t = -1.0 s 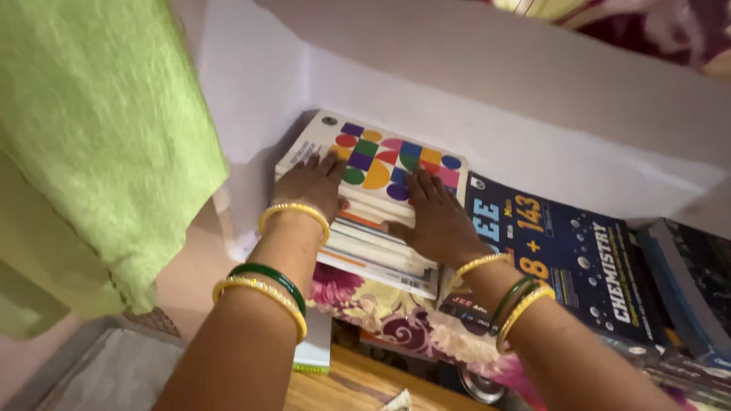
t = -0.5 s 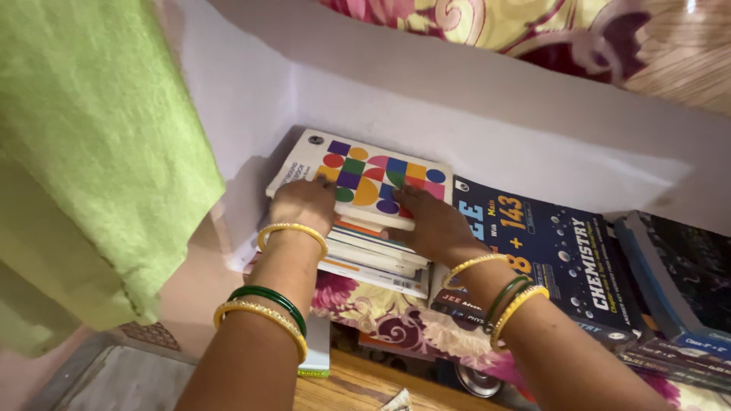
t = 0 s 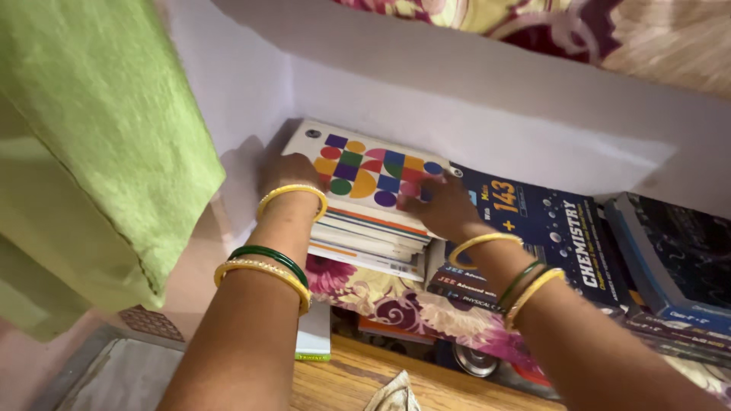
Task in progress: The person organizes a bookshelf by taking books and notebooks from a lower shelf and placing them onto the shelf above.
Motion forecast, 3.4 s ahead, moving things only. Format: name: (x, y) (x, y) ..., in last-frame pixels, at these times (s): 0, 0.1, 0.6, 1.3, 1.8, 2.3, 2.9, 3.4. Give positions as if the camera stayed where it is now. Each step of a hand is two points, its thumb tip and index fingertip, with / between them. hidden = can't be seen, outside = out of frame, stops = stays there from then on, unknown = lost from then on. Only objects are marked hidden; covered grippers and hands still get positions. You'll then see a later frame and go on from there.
white book with colorful geometric cover: (362, 171) (362, 169) (369, 211) (363, 196) hidden hidden outside outside
left hand: (332, 185)/(297, 174) (324, 187)/(284, 169) (314, 206)/(296, 201) (147, 149)/(118, 166) unknown
right hand: (391, 205)/(407, 187) (401, 202)/(427, 183) (436, 236)/(450, 225) (581, 290)/(536, 231) unknown

